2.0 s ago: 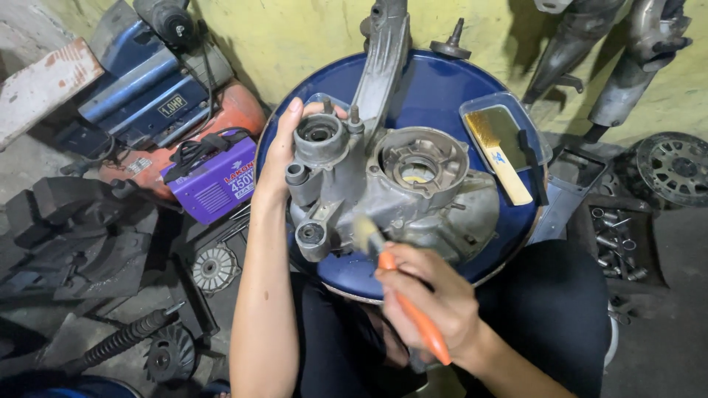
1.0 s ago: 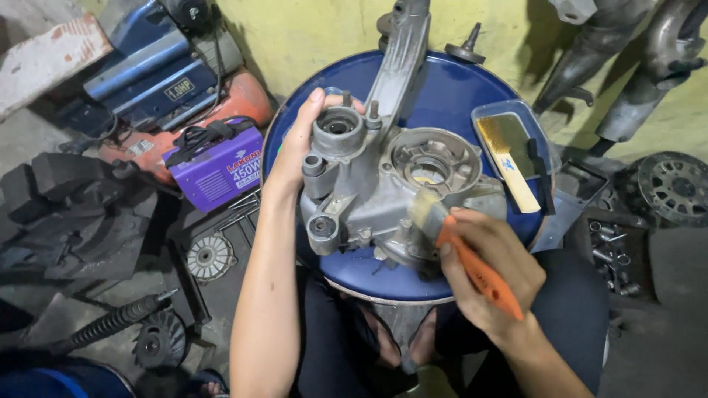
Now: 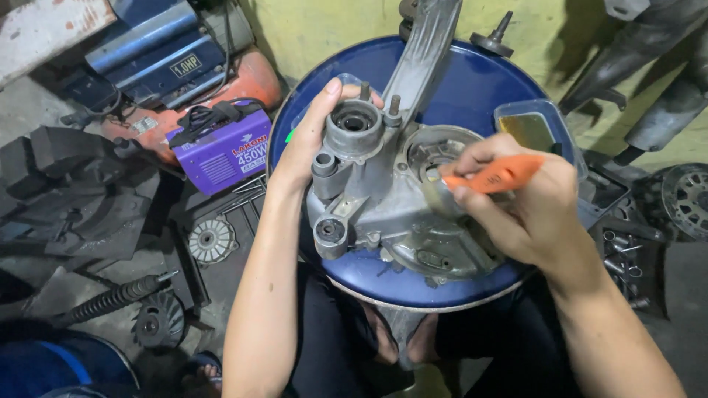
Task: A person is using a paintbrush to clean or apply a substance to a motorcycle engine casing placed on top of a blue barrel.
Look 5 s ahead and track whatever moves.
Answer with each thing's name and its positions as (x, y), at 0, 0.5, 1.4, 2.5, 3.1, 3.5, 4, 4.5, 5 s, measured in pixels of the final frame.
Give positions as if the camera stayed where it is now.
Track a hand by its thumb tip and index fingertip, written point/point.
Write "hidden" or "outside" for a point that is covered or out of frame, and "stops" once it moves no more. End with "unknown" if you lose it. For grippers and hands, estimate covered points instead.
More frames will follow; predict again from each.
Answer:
orange-handled paintbrush: (478, 181) (456, 177) (457, 185) (466, 193) (454, 181) (467, 188) (461, 184) (465, 197) (465, 187)
right hand: (452, 184)/(459, 178) (436, 181)/(441, 179) (437, 184)/(439, 184) (443, 185)/(452, 189) (427, 170)/(437, 169) (441, 181)/(453, 185) (434, 172)/(445, 173) (439, 190)/(452, 191) (441, 177)/(455, 177)

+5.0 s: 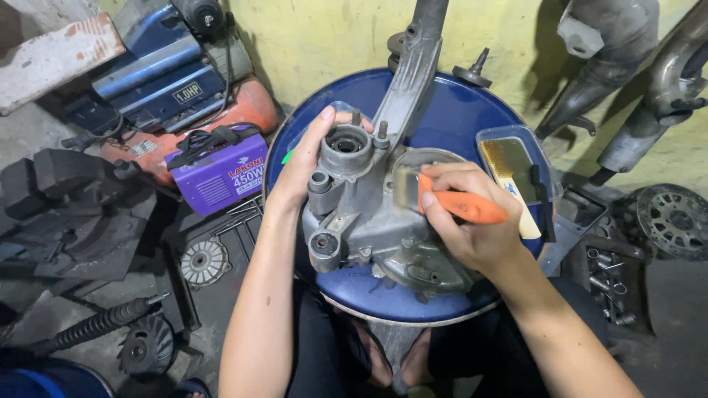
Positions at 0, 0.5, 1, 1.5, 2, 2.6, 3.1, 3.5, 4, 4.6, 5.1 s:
orange-handled paintbrush: (445, 200) (437, 206) (433, 192) (418, 229) (431, 200) (425, 216) (433, 192) (440, 212) (433, 208) (432, 195) (438, 215)
right hand: (424, 191)/(436, 191) (413, 197)/(427, 198) (408, 184)/(419, 182) (391, 226)/(403, 222) (409, 193)/(424, 194) (395, 211)/(406, 209) (414, 181)/(424, 181) (416, 198)/(426, 203) (410, 197)/(419, 200) (413, 188)/(421, 187) (416, 204)/(426, 208)

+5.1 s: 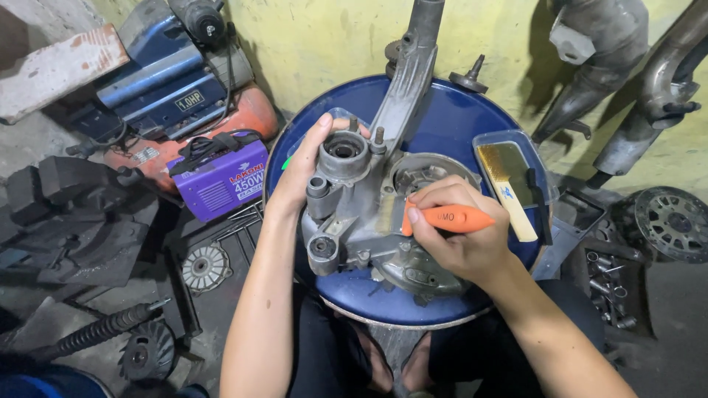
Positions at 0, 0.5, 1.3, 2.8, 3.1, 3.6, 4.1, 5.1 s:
orange-handled paintbrush: (431, 218) (425, 200) (430, 200) (433, 213) (424, 203) (422, 223) (424, 224) (412, 255)
right hand: (410, 207)/(420, 211) (406, 192)/(415, 190) (412, 187)/(421, 191) (410, 202)/(418, 205) (407, 197)/(413, 194) (393, 215)/(404, 215) (399, 215)/(414, 214) (390, 252)/(406, 244)

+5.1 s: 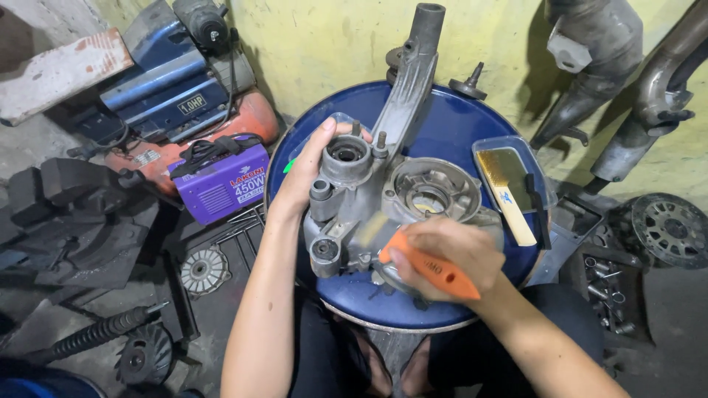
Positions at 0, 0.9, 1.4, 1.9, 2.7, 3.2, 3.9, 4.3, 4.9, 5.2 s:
orange-handled paintbrush: (415, 256) (411, 252) (420, 241) (431, 206) (434, 211) (421, 244) (440, 212) (437, 207) (449, 225) (434, 218)
right hand: (393, 253)/(408, 245) (389, 254)/(400, 242) (395, 233)/(411, 230) (409, 195)/(424, 197) (417, 197)/(423, 202) (403, 233)/(407, 236) (426, 197)/(432, 207) (421, 197)/(427, 198) (432, 217)/(435, 217) (416, 210)/(422, 210)

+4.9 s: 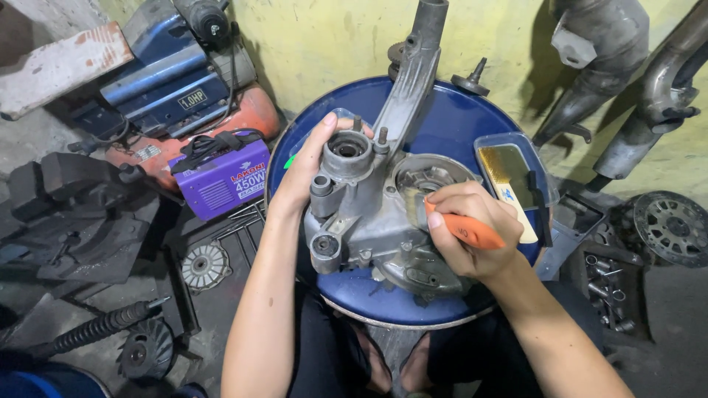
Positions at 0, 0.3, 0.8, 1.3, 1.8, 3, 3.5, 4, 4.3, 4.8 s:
orange-handled paintbrush: (450, 223) (434, 216) (449, 222) (438, 212) (446, 224) (438, 224) (422, 212) (437, 223) (426, 212) (436, 225)
right hand: (433, 215)/(436, 215) (417, 208)/(423, 208) (429, 216)/(434, 221) (420, 206)/(426, 205) (427, 216)/(431, 218) (414, 219)/(419, 221) (404, 205)/(408, 203) (413, 211)/(420, 216) (407, 204)/(414, 203) (408, 215)/(416, 218)

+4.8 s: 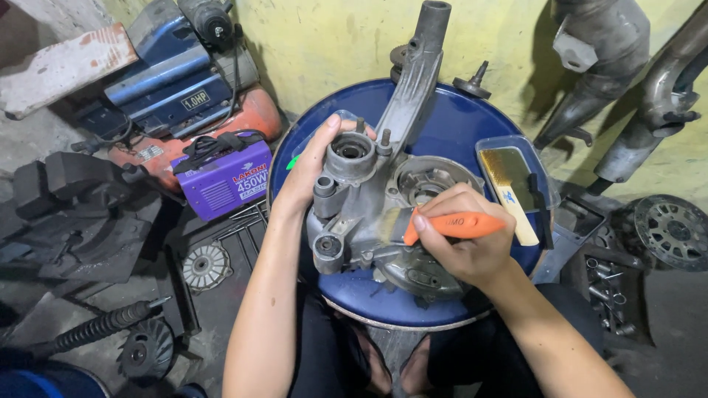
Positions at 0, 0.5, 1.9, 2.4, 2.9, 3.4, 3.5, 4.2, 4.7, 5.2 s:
orange-handled paintbrush: (438, 226) (439, 207) (429, 210) (442, 215) (436, 199) (454, 226) (453, 226) (437, 209) (453, 222) (460, 199)
right hand: (410, 215)/(419, 219) (419, 194)/(429, 199) (408, 199)/(416, 199) (425, 201)/(431, 211) (423, 188)/(429, 189) (431, 221)/(437, 226) (429, 223)/(435, 228) (419, 203)/(424, 199) (437, 213)/(438, 220) (446, 182)/(447, 201)

